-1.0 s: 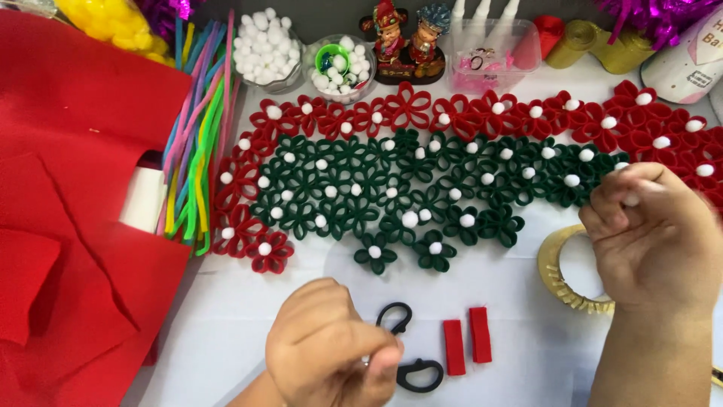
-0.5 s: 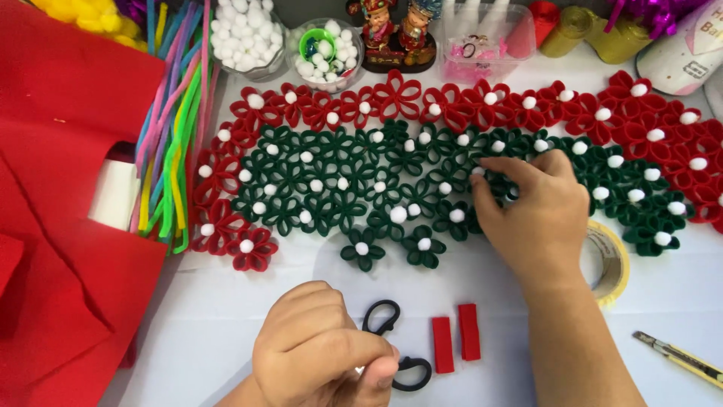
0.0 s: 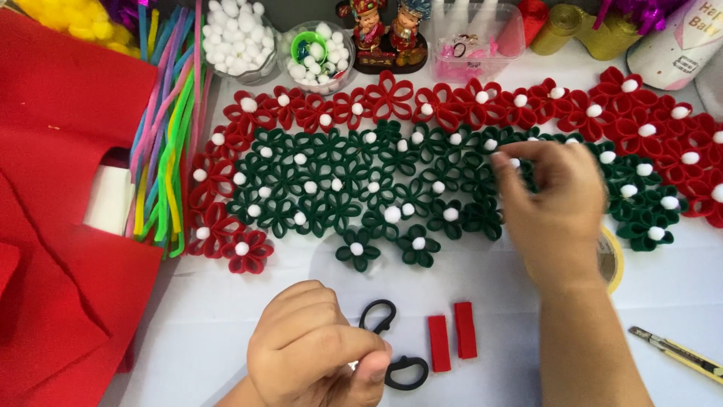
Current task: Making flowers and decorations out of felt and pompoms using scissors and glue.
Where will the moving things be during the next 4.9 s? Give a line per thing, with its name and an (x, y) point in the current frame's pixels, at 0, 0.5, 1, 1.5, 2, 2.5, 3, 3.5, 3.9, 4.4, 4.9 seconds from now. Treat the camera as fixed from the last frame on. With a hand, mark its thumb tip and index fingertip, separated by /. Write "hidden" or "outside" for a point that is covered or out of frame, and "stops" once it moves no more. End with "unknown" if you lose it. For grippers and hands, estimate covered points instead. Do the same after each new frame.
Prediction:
small white pompom: (503, 165) (538, 159) (512, 164) (486, 171) (482, 178) stops
right hand: (501, 162)/(511, 160) (546, 160)/(552, 160) (517, 172)/(523, 166) (493, 183)/(495, 169) (494, 181)/(487, 157) (478, 181)/(470, 153) (481, 172)/(470, 156) (480, 168)/(471, 159) (477, 166)/(480, 156) (479, 176)/(469, 149) (497, 176)/(485, 160)

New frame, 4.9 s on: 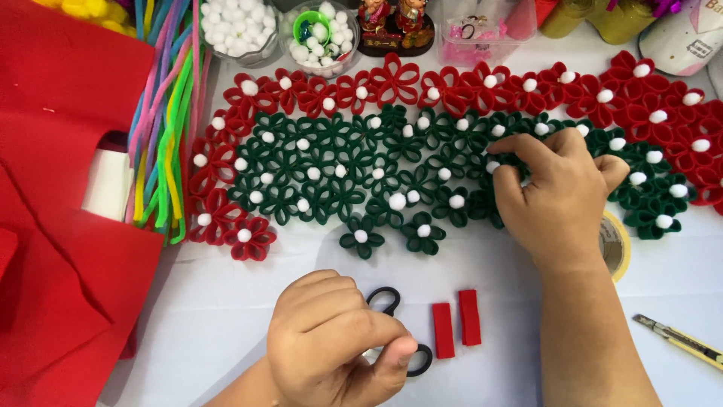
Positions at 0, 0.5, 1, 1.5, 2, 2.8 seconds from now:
right hand: (508, 166)/(497, 150) (514, 164)/(497, 147) (521, 181)/(506, 170) (514, 219)/(521, 201) (532, 220)/(508, 205) (527, 215)/(522, 193)

